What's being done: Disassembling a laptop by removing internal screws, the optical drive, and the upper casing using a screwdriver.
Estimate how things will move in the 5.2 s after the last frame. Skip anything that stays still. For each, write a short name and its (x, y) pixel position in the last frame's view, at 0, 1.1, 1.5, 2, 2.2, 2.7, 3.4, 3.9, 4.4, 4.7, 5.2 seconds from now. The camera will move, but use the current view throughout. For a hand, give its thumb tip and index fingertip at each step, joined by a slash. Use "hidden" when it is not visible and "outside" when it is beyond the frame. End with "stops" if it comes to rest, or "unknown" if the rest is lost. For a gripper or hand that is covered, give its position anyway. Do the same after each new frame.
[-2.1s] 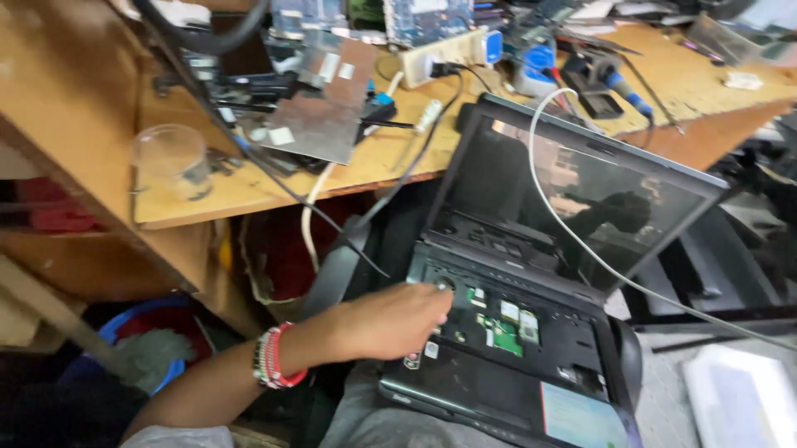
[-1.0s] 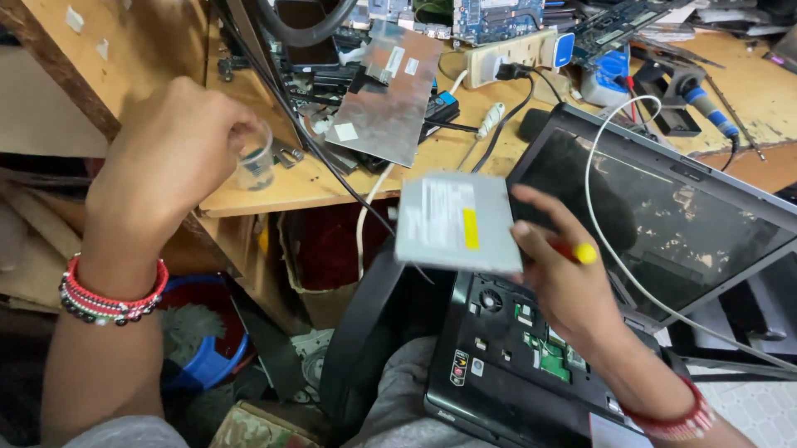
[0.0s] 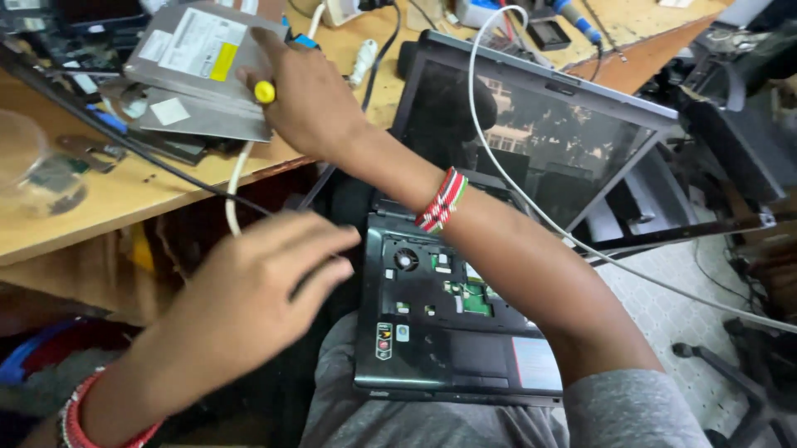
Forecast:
black Toshiba laptop: (461, 249) (488, 238) stops
red screwdriver with yellow cap: (263, 91) (519, 290) (514, 283) (514, 286) (517, 285) (518, 282) (528, 283) (525, 286) (524, 290) (535, 286) (527, 286)
left hand: (351, 266)/(360, 240) (383, 419)/(411, 367) (434, 328)/(435, 306) (453, 307)/(453, 290) (454, 304)/(453, 291) (455, 296)/(451, 292) (468, 283)/(463, 286) (474, 282)/(463, 287) (472, 280)/(465, 285) (467, 262)/(469, 267) (464, 270)/(464, 270)
right hand: (247, 71)/(251, 35) (490, 293)/(494, 289) (480, 290)/(483, 282) (482, 291)/(486, 285) (481, 291)/(485, 286) (484, 288)/(488, 284) (498, 286)/(502, 283) (494, 289)/(497, 286) (492, 290)/(495, 285) (500, 284)/(504, 283) (490, 289)/(497, 283)

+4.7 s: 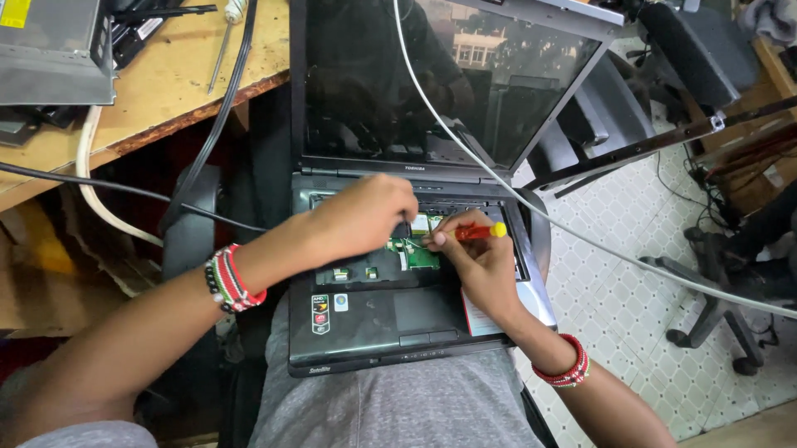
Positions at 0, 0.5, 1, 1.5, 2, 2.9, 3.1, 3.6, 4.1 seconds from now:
red screwdriver with yellow cap: (470, 233) (462, 233) (456, 251) (449, 255) (442, 265) (476, 242) stops
left hand: (399, 216)/(402, 221) (397, 226)/(397, 226) (396, 222)/(398, 222) (397, 223)/(398, 223) (400, 224)/(399, 223) (404, 213)/(396, 218) (403, 218)/(401, 227) (405, 207)/(407, 216) (411, 228)/(407, 226)
right hand: (432, 236)/(437, 234) (424, 243)/(431, 235) (428, 244)/(430, 244) (427, 245)/(428, 248) (427, 246)/(424, 253) (450, 234)/(451, 226) stops

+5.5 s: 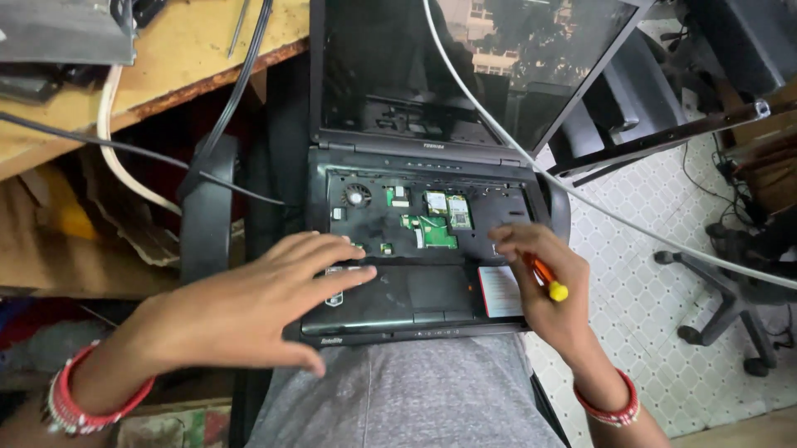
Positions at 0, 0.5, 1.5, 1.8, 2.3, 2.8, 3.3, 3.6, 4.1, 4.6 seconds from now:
black Toshiba laptop: (432, 165) (395, 176) (354, 193) (349, 196) (350, 196) (417, 160) (439, 206) (437, 217) (404, 220) (387, 222)
red screwdriver with yellow cap: (542, 273) (462, 384) (357, 400) (340, 416) (333, 421) (573, 251) (614, 305) (653, 311) (471, 396) (442, 386)
left hand: (321, 373)/(374, 268) (313, 363)/(334, 271) (306, 367)/(299, 261) (305, 368)/(279, 251) (297, 366)/(273, 243) (302, 369)/(284, 214) (324, 357)/(321, 223) (321, 357)/(352, 240) (360, 359)/(323, 238) (358, 365)/(319, 239)
right hand: (510, 256)/(502, 257) (407, 382)/(409, 374) (318, 399)/(321, 391) (298, 404)/(311, 401) (296, 404)/(304, 398) (563, 250)/(553, 220) (593, 294)/(577, 289) (621, 289)/(606, 281) (411, 387)/(417, 376) (372, 379)/(393, 377)

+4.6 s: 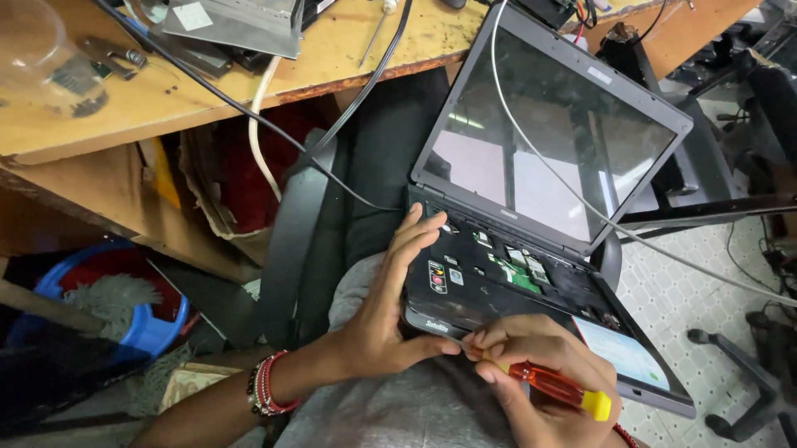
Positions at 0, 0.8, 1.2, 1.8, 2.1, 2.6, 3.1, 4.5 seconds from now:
black Toshiba laptop: (504, 228) (496, 229) (495, 226) (487, 230) (487, 231) (488, 228) (497, 227) (472, 217)
red screwdriver with yellow cap: (542, 380) (527, 387) (498, 421) (495, 423) (461, 383) (512, 408) (474, 385) (522, 310)
left hand: (456, 349)/(436, 233) (453, 345)/(404, 219) (456, 340)/(400, 218) (453, 337)/(395, 217) (454, 336)/(397, 217) (453, 333)/(398, 218) (423, 295)/(434, 227) (398, 311)/(380, 306)
right hand: (473, 362)/(493, 364) (450, 363)/(465, 369) (446, 375)/(456, 375) (449, 382)/(445, 372) (455, 382)/(451, 365) (453, 369)/(453, 364) (446, 362)/(463, 382) (476, 310)/(475, 276)

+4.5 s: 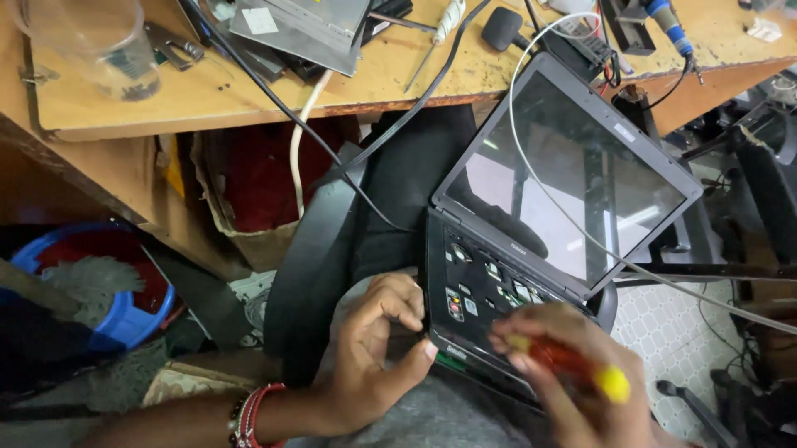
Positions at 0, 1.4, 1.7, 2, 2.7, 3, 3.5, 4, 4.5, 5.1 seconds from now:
black Toshiba laptop: (514, 259) (472, 229) (475, 230) (477, 233) (479, 229) (485, 231) (488, 229) (514, 240) (553, 263) (575, 272)
red screwdriver with yellow cap: (558, 357) (417, 230) (423, 242) (436, 224) (385, 247) (382, 229) (396, 216) (430, 247) (657, 440) (725, 439)
left hand: (431, 343)/(411, 336) (408, 335)/(396, 287) (412, 338)/(398, 287) (414, 338)/(400, 290) (413, 333)/(401, 290) (415, 334)/(405, 294) (416, 331)/(413, 291) (421, 340)/(433, 295) (437, 333)/(430, 303) (434, 315)/(417, 315)
right hand: (509, 351)/(512, 318) (413, 265)/(399, 213) (414, 277)/(412, 239) (422, 257)/(428, 228) (384, 268)/(382, 251) (379, 256)/(375, 234) (393, 240)/(393, 225) (465, 268)/(435, 259) (636, 440)/(637, 417) (706, 433)/(726, 414)

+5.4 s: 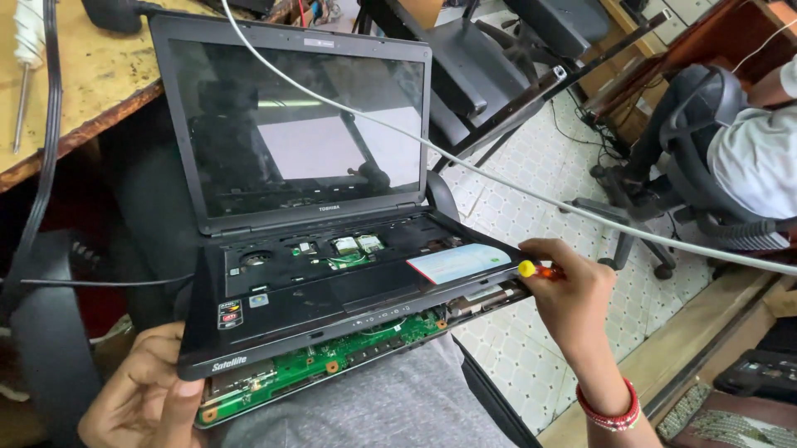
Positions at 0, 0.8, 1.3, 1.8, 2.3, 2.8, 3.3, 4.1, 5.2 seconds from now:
black Toshiba laptop: (330, 224) (332, 223) (333, 223) (334, 223) (329, 224) (326, 225) (320, 224) (321, 222) (359, 224)
red screwdriver with yellow cap: (542, 271) (540, 282) (529, 303) (550, 297) (603, 240) (383, 207) (377, 206) (382, 196) (551, 283)
left hand: (201, 364)/(187, 401) (167, 377)/(172, 357) (375, 390)/(338, 330) (374, 381)/(366, 348) (370, 382)/(371, 351) (362, 393)/(361, 367) (359, 399)/(360, 369) (369, 388)/(374, 375) (413, 361)/(421, 340)
right hand: (533, 267)/(523, 249) (517, 291)/(517, 241) (516, 305)/(537, 243) (523, 304)/(530, 256) (574, 248)/(555, 241) (379, 213)/(381, 197) (373, 217)/(374, 205) (384, 184)/(375, 163) (530, 286)/(514, 286)

